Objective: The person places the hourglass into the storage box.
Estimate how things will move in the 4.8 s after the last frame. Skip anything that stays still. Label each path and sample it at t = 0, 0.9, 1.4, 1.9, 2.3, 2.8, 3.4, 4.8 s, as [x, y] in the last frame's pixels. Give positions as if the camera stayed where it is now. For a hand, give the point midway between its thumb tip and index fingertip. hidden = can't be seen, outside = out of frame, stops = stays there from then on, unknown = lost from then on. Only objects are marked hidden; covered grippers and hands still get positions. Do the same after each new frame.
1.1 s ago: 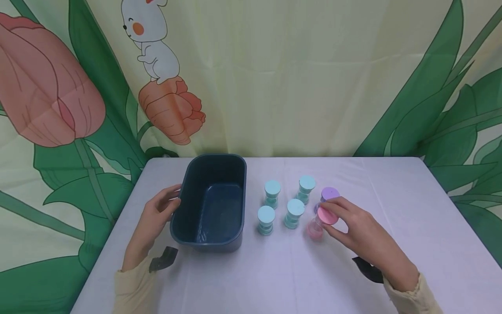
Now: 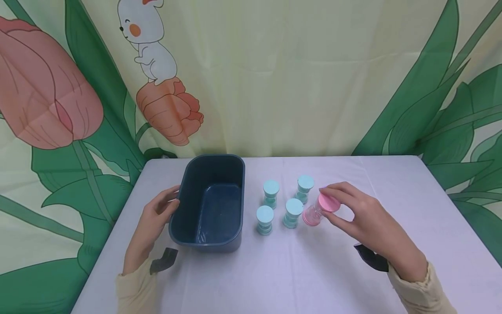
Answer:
pink hourglass: [320, 209] [303, 191] [289, 185] [276, 182] [267, 179] [255, 174] [241, 169] [215, 168]
right hand: [328, 204] [308, 186] [295, 181] [280, 177] [270, 175] [256, 169] [240, 164] [211, 161]

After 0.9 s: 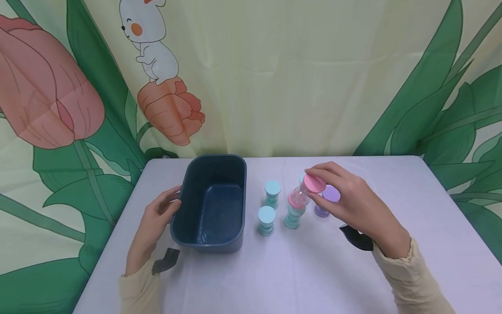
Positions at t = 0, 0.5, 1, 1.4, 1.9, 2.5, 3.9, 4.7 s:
pink hourglass: [306, 192] [291, 185] [278, 182] [269, 180] [257, 174] [244, 169] [217, 168] [210, 174]
right hand: [310, 187] [298, 181] [283, 178] [273, 175] [258, 169] [243, 164] [213, 161] [204, 164]

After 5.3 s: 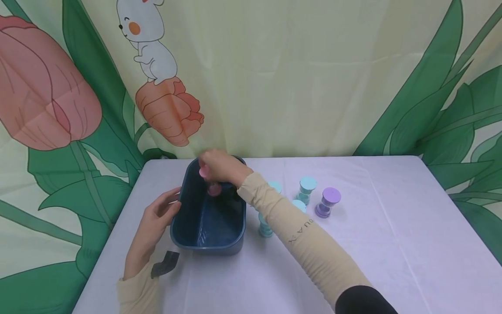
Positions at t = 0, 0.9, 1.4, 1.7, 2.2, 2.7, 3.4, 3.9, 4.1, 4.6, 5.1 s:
right hand: [204, 171] [206, 181] [204, 182] [203, 179] [202, 174] [206, 170] [225, 175] [247, 181] [253, 185] [261, 195] [263, 205]

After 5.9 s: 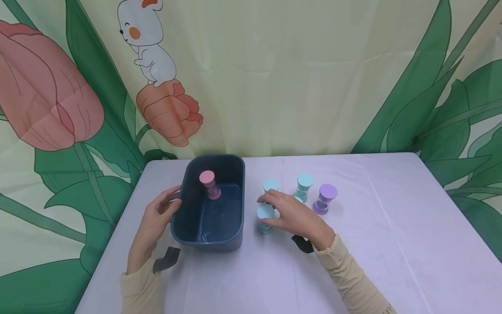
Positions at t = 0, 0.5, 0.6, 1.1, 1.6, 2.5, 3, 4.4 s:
teal hourglass: [265, 219] [265, 219] [265, 218] [265, 214] [266, 202] [264, 185] [259, 180] [234, 169]
right hand: [261, 215] [261, 217] [262, 218] [263, 209] [264, 199] [263, 182] [259, 176] [232, 163]

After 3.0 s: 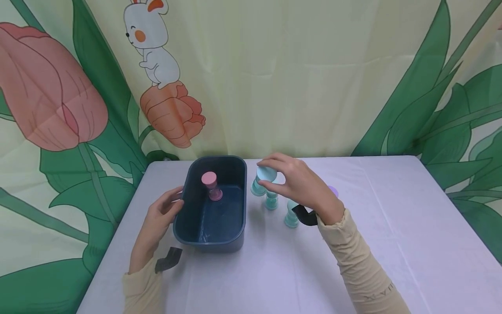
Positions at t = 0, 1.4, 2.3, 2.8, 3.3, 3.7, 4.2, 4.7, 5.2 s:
teal hourglass: [262, 181] [236, 170] [231, 175] [231, 179] [230, 182] stops
right hand: [261, 177] [234, 165] [226, 170] [225, 174] [225, 178] [225, 181] [225, 182] [228, 176] [236, 175]

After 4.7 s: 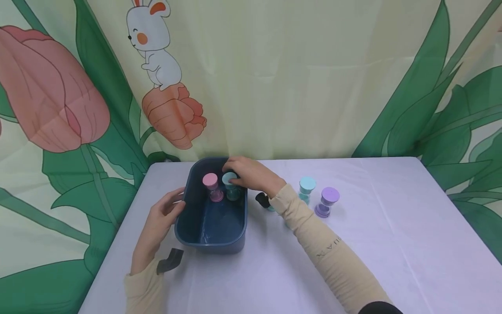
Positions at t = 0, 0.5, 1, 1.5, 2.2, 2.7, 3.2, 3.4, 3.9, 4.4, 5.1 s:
teal hourglass: [295, 219] [295, 219] [295, 219] [295, 219] [295, 219] [295, 219] [295, 219] [295, 219] [295, 219] [298, 214] [296, 209]
right hand: [229, 177] [238, 176] [246, 176] [259, 179] [269, 184] [275, 187] [286, 194] [289, 198] [292, 207] [294, 211] [293, 204]

